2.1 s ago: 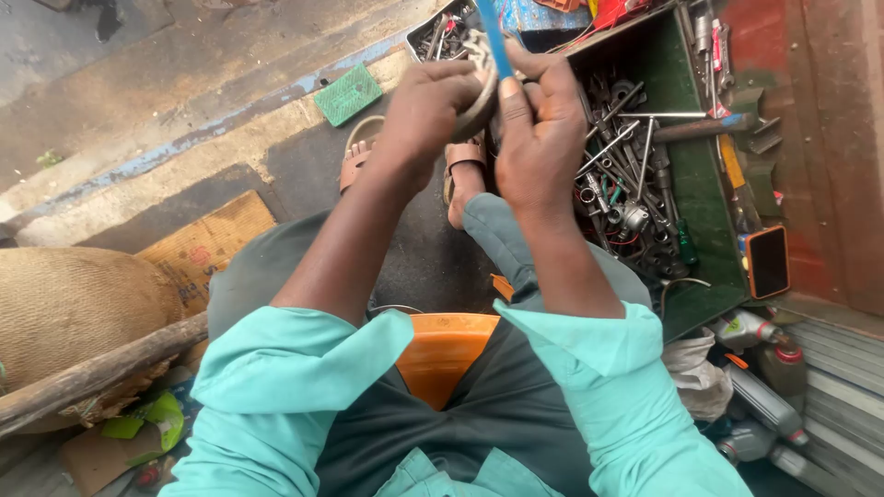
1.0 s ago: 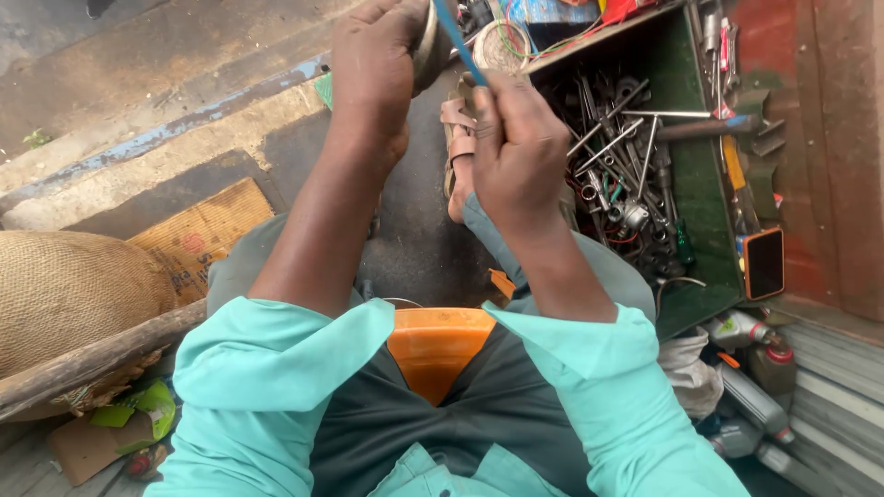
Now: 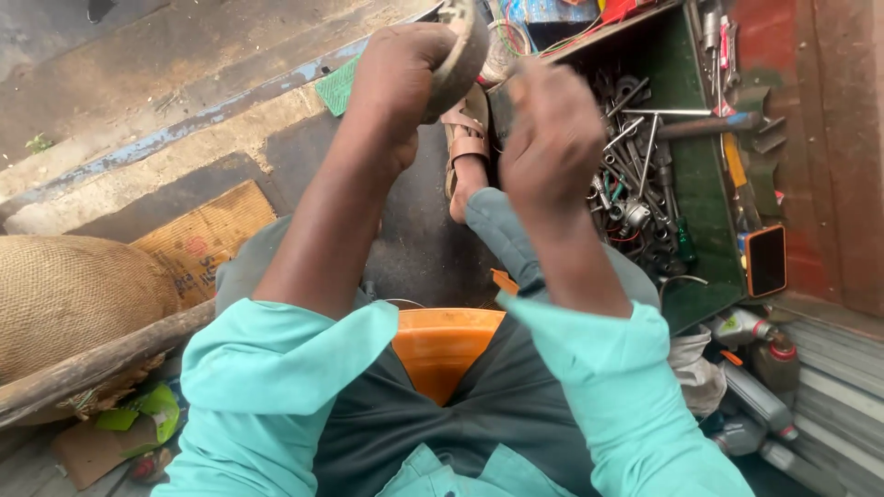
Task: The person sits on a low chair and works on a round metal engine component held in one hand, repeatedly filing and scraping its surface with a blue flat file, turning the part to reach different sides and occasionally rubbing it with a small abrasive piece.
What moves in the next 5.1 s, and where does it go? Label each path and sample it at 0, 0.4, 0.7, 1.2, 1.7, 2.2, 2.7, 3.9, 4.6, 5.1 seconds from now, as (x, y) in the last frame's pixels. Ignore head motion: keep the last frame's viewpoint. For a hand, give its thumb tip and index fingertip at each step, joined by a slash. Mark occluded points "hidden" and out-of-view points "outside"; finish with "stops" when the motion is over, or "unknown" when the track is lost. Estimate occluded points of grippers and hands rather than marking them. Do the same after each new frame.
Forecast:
curved metal brake shoe: (463, 55) (455, 56) (452, 54) (431, 58) (420, 39) (420, 32) (427, 41) (454, 50) (433, 58) (418, 85)
blue flat hacksaw blade: (499, 45) (467, 42) (444, 40) (432, 47) (447, 43) (445, 34) (422, 57) (480, 104) (460, 135) (458, 152)
left hand: (450, 48)/(459, 63) (443, 56)/(457, 69) (438, 53)/(441, 71) (427, 35)/(439, 40) (433, 42)/(429, 22) (434, 48)/outside (417, 50)/(407, 8) (458, 42)/(439, 1) (417, 23)/(441, 22) (431, 41)/(461, 56)
right hand: (528, 87)/(519, 64) (506, 85)/(501, 61) (492, 97)/(488, 67) (452, 104)/(473, 32) (460, 108)/(471, 39) (458, 92)/(464, 18) (443, 113)/(447, 43) (480, 90)/(496, 27) (457, 109)/(466, 28) (465, 99)/(475, 27)

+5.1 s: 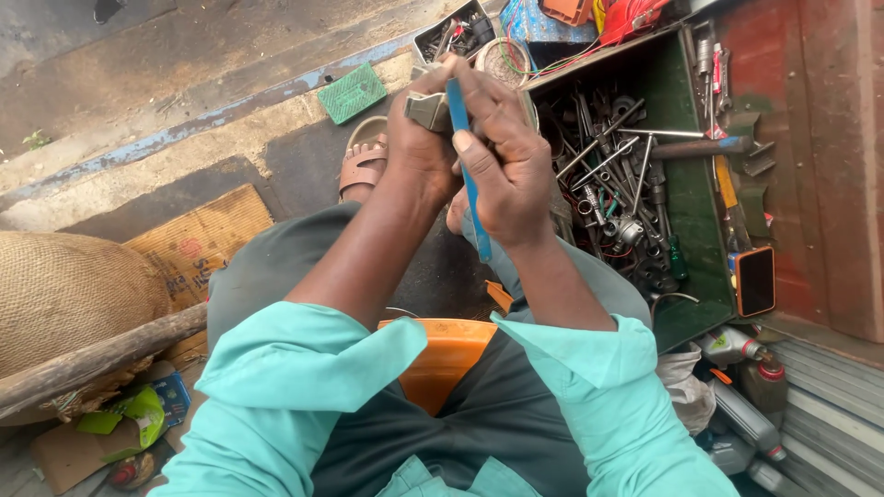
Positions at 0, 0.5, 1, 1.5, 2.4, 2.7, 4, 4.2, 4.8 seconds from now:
curved metal brake shoe: (431, 102) (439, 113) (424, 105) (453, 77) (436, 81) (454, 92) (445, 88) (422, 85) (447, 91)
blue flat hacksaw blade: (468, 168) (476, 162) (472, 166) (494, 153) (476, 159) (485, 156) (475, 163) (483, 154) (493, 151)
left hand: (446, 61)/(474, 76) (447, 83)/(463, 89) (428, 71)/(452, 77) (445, 52)/(463, 65) (447, 73)/(471, 84) (464, 78)/(481, 84) (475, 87)/(479, 105) (453, 57)/(460, 94) (443, 51)/(468, 73)
right hand: (478, 118)/(491, 51) (474, 129)/(474, 60) (469, 137)/(465, 69) (491, 127)/(503, 65) (471, 127)/(479, 75) (480, 125)/(491, 72) (465, 133)/(469, 84) (478, 122)/(487, 72) (492, 116)/(493, 65)

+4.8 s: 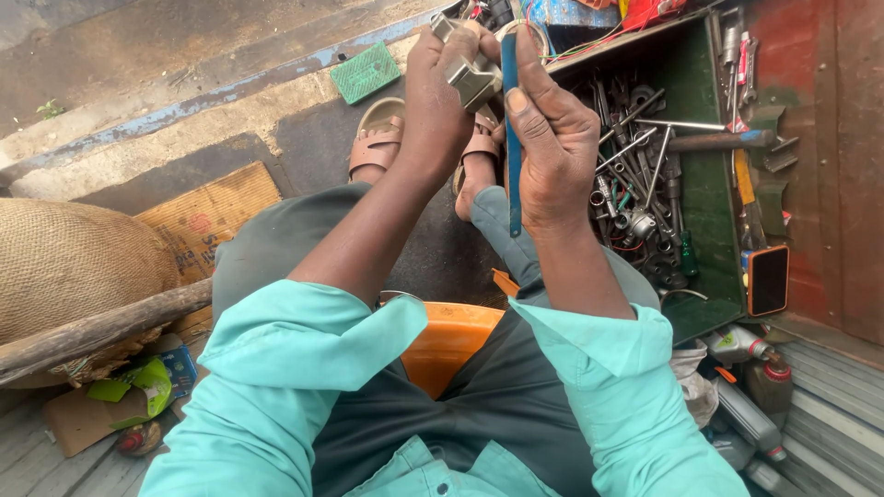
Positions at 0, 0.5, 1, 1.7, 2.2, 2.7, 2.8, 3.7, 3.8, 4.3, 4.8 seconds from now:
curved metal brake shoe: (467, 72) (461, 73) (466, 63) (451, 63) (444, 61) (465, 27) (481, 52) (462, 32) (461, 33) (457, 31) (454, 29)
blue flat hacksaw blade: (512, 135) (494, 131) (503, 116) (500, 127) (491, 74) (506, 66) (515, 125) (475, 70) (474, 71) (464, 69) (462, 77)
left hand: (465, 29)/(490, 54) (436, 33)/(464, 41) (448, 19)/(477, 34) (449, 34)/(458, 39) (464, 55)/(451, 43) outside outside/(457, 8) outside outside outside/(462, 4) outside
right hand: (513, 99)/(518, 44) (498, 100)/(519, 50) (508, 106)/(529, 35) (498, 90)/(506, 45) (492, 97)/(502, 40) (504, 99)/(527, 32) (511, 91)/(542, 26) (477, 111)/(483, 67) (475, 112)/(481, 68) (470, 105)/(471, 67) (471, 115)/(469, 74)

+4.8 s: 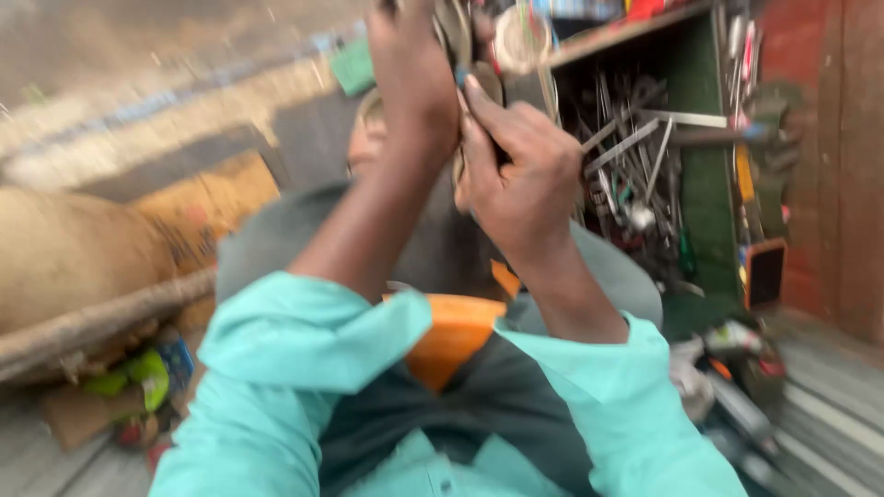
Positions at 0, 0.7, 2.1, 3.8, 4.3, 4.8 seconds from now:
blue flat hacksaw blade: (461, 80) (458, 81) (603, 393) hidden hidden (689, 324)
left hand: outside outside/(451, 8) outside outside outside outside/(472, 0)
right hand: (471, 117)/(469, 77) (466, 114)/(466, 78) (666, 234)/(661, 240) unknown

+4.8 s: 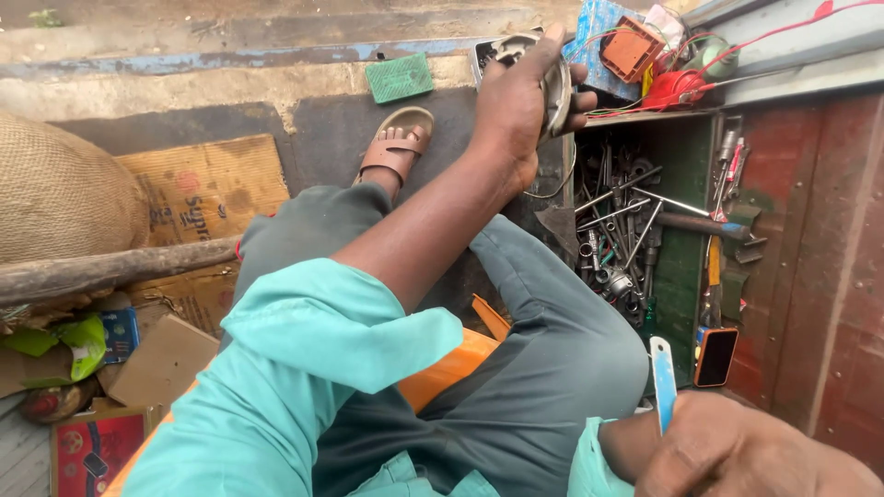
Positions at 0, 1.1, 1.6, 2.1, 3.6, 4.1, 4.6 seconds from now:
curved metal brake shoe: (550, 80) (545, 78) (553, 85) (565, 87) (543, 101) (536, 99) (530, 93)
blue flat hacksaw blade: (664, 387) (640, 412) (656, 410) (640, 223) (584, 121) (570, 133) (562, 131)
left hand: (553, 29)/(561, 48) (556, 32)/(545, 56) (562, 41)/(562, 64) (580, 46)/(561, 55) (560, 46)/(572, 77) (551, 48)/(561, 78) (543, 44)/(559, 69)
right hand: (680, 493)/(682, 493) (557, 421)/(560, 423) outside (640, 206)/(673, 180) (582, 139)/(592, 104) (572, 146)/(587, 107) (566, 144)/(580, 105)

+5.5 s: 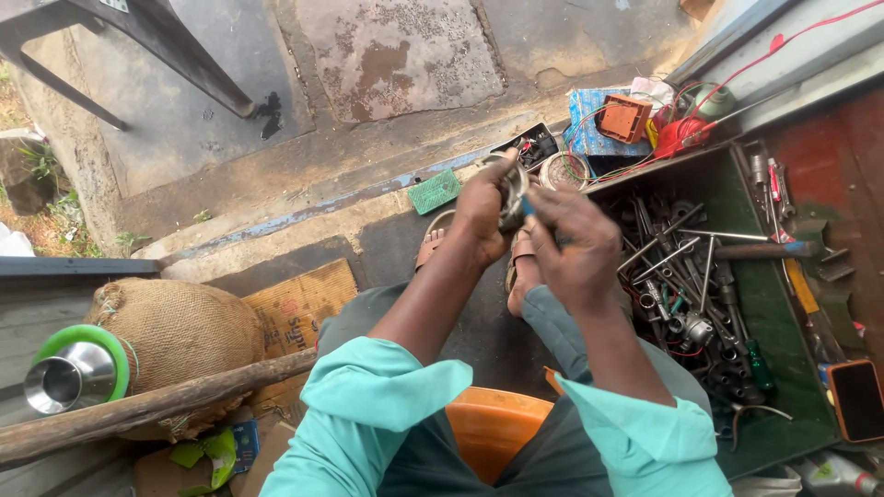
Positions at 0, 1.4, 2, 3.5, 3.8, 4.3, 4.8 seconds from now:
left hand: (511, 152)/(528, 169) (521, 164)/(534, 175) (525, 166)/(540, 177) (517, 165)/(528, 179) (515, 163)/(531, 174) (508, 158)/(525, 174) (514, 163)/(520, 173)

